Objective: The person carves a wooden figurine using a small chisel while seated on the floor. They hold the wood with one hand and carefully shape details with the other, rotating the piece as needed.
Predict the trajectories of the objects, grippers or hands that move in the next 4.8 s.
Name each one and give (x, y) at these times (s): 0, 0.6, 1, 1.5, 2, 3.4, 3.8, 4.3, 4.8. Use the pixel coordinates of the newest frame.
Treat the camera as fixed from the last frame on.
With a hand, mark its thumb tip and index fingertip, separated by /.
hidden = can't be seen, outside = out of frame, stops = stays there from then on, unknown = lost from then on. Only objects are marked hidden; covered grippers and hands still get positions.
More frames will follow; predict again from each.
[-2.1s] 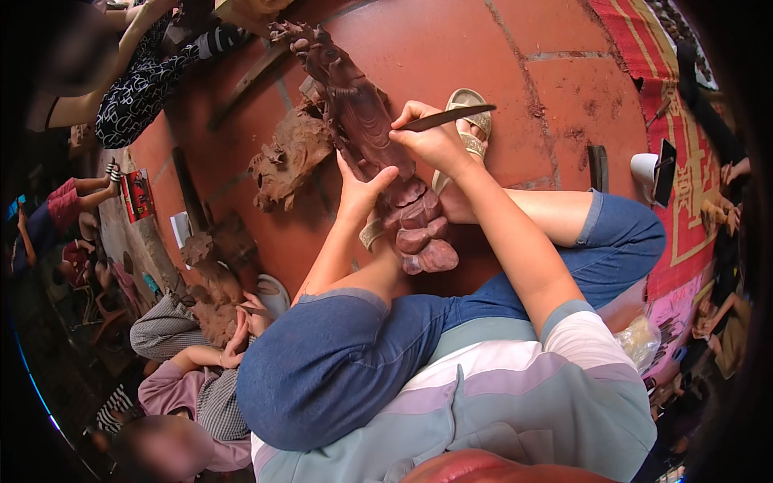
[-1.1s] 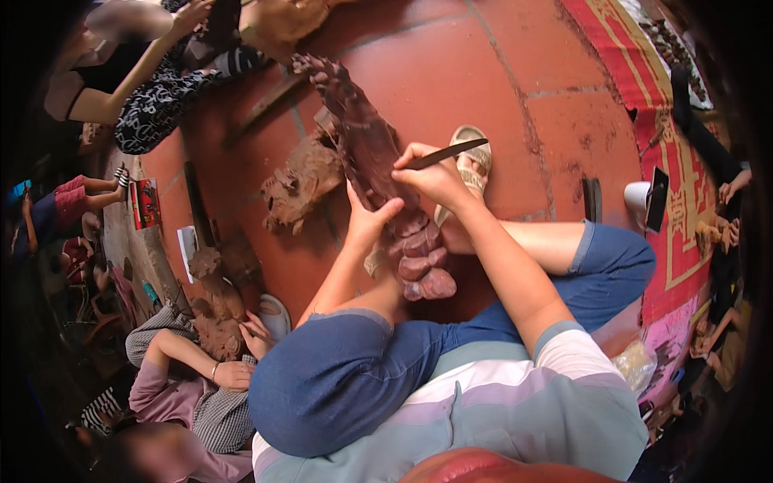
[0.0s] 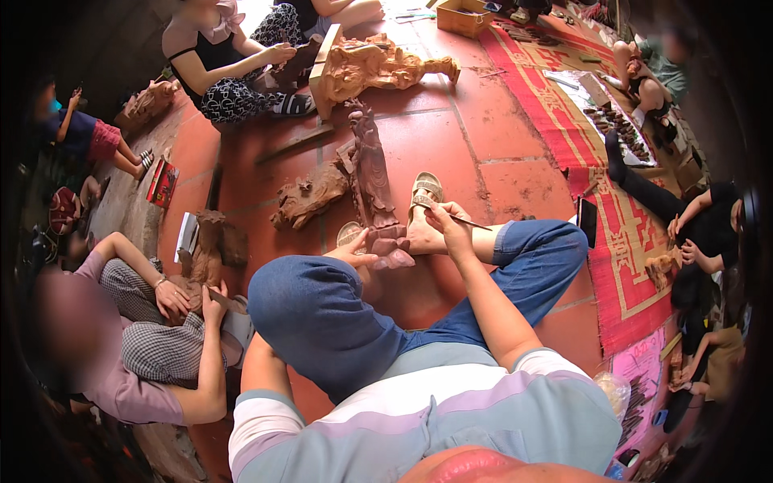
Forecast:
flat metal carving blade: (454, 217) (432, 223) (408, 197) (407, 206) (399, 213) (400, 212) (392, 224) stops
left hand: (373, 261)/(362, 232) (382, 218)/(347, 207) (382, 221)/(360, 212) (379, 221)/(357, 216) (379, 221)/(365, 218) stops
right hand: (435, 206)/(434, 210) (410, 213)/(412, 214) (393, 191)/(396, 191) (389, 198)/(393, 198) (387, 200)/(391, 199) (381, 197)/(384, 193) (378, 198)/(381, 195) stops

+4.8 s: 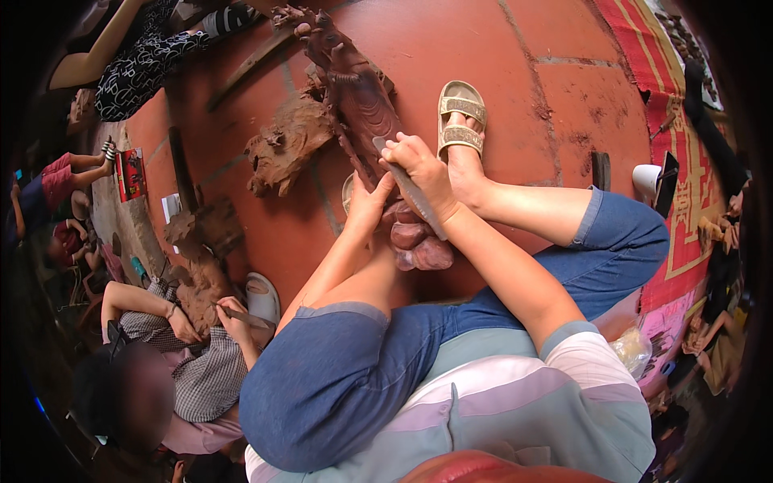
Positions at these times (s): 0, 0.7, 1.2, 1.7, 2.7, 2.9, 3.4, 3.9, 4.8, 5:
flat metal carving blade: (411, 188) (461, 159) (460, 153) stops
left hand: (393, 172)/(376, 157) (306, 189)/(311, 164) (247, 225)/(227, 196) (248, 223)/(239, 203) (249, 224)/(238, 209) (247, 224)/(238, 208) (250, 224)/(240, 208) (257, 231)/(241, 211) stops
right hand: (387, 156)/(389, 148) (423, 146)/(424, 137) (433, 141)/(430, 135) stops

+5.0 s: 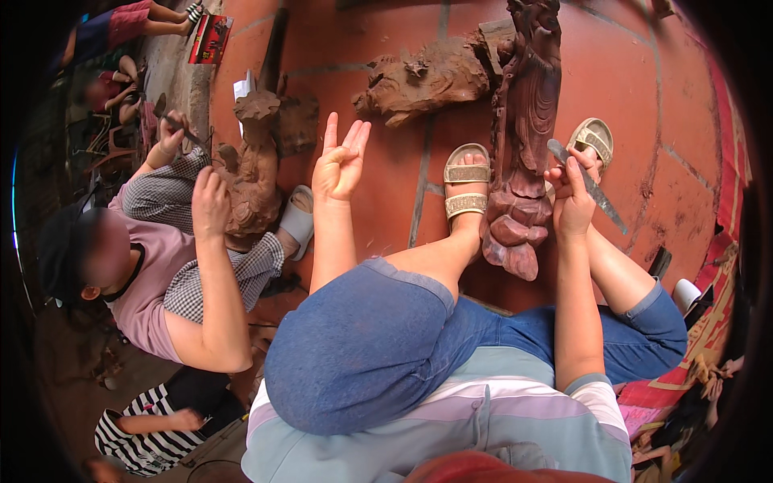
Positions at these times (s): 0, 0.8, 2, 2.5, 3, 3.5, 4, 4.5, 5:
flat metal carving blade: (588, 184) (576, 184) (564, 189) (556, 184) (561, 179) (565, 178) (579, 192) (576, 176) (575, 177)
left hand: (353, 146)/(337, 114) (309, 115)/(300, 104) (506, 211)/(483, 153) (505, 210)/(484, 153) (501, 209)/(480, 157) (500, 207)/(482, 156) (328, 90)/(320, 81) (403, 97)/(389, 83) (416, 108)/(407, 94)
right hand: (572, 161)/(569, 150) (560, 160)/(559, 151) (550, 144)/(553, 144) (548, 141)/(555, 139) (550, 141)/(557, 139) (547, 144)/(555, 142) (557, 156)/(561, 154) stops

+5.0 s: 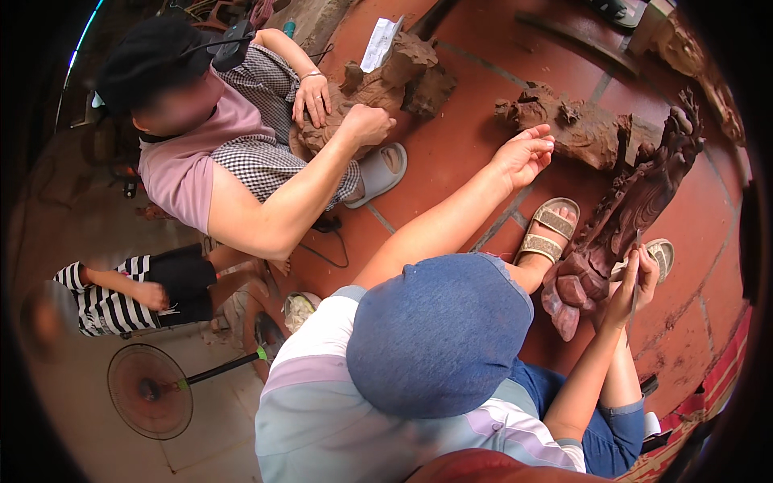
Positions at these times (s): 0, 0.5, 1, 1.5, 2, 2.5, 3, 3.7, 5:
dark reddish wooden figurine: (628, 222) (628, 222) (626, 220) (629, 221) (629, 221) (626, 213) (626, 217) (620, 205) (624, 204)
left hand: (549, 145)/(545, 128) (579, 220)/(579, 197) (579, 262)/(586, 217) (537, 73)/(521, 43) (599, 225)/(597, 170) (581, 256)/(582, 204) (580, 254)/(579, 202) (574, 246)/(578, 202) (574, 246)/(578, 207)
right hand: (635, 257)/(636, 254) (635, 253)/(636, 254) (639, 256)/(639, 255) (642, 259)/(643, 254) (643, 257)/(643, 255) (641, 248)/(639, 246) (635, 249)/(635, 248) (633, 238)/(636, 238) (635, 245)/(637, 246)

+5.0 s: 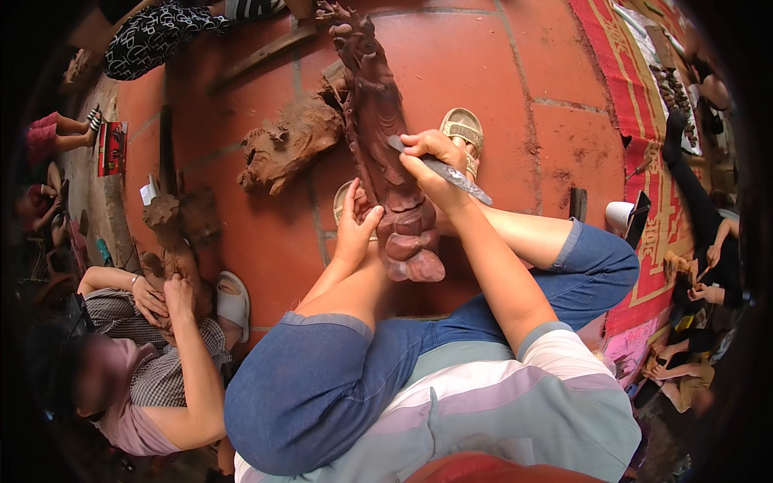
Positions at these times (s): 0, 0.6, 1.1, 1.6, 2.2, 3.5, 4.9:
flat metal carving blade: (441, 169) (458, 147) (461, 141) (475, 130) (463, 116) (463, 107) (448, 109)
right hand: (411, 159)/(413, 157) (405, 138)/(406, 135) (403, 138)/(406, 137) (420, 131)/(425, 124) (409, 134)/(414, 128) (413, 125)/(418, 120) (403, 137)/(405, 127)

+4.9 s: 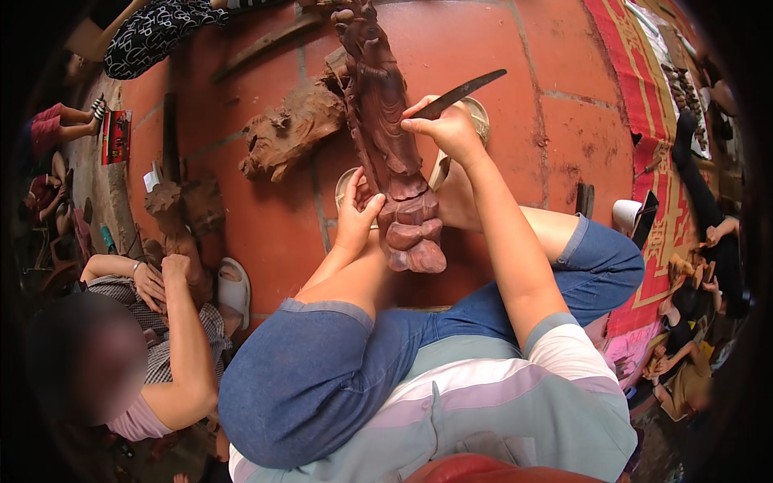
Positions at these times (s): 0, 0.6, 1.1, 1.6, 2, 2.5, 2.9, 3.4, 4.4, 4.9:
flat metal carving blade: (453, 95) (462, 96) (461, 100) (452, 99) (459, 91) (460, 87) (458, 89) (515, 93) (522, 232) (520, 230)
dark reddish wooden figurine: (384, 129) (384, 130) (380, 129) (376, 130) (376, 130) (376, 128) (381, 130) (390, 123) (388, 105) (388, 105)
left hand: (381, 196)/(363, 169) (381, 197)/(362, 169) (380, 197)/(362, 170) (378, 196)/(360, 169) (377, 197)/(359, 171) (377, 198)/(359, 172) (381, 196)/(362, 169) (384, 192)/(357, 164) (328, 289)/(343, 284) (234, 382)/(236, 368)
right hand: (406, 123)/(409, 114) (409, 123)/(414, 117) (408, 125)/(411, 117) (406, 124)/(407, 115) (407, 122)/(409, 116) (409, 116)/(410, 111) (408, 118)/(412, 112) (461, 88)/(467, 84) (500, 221)/(496, 221) (491, 220)/(488, 217)

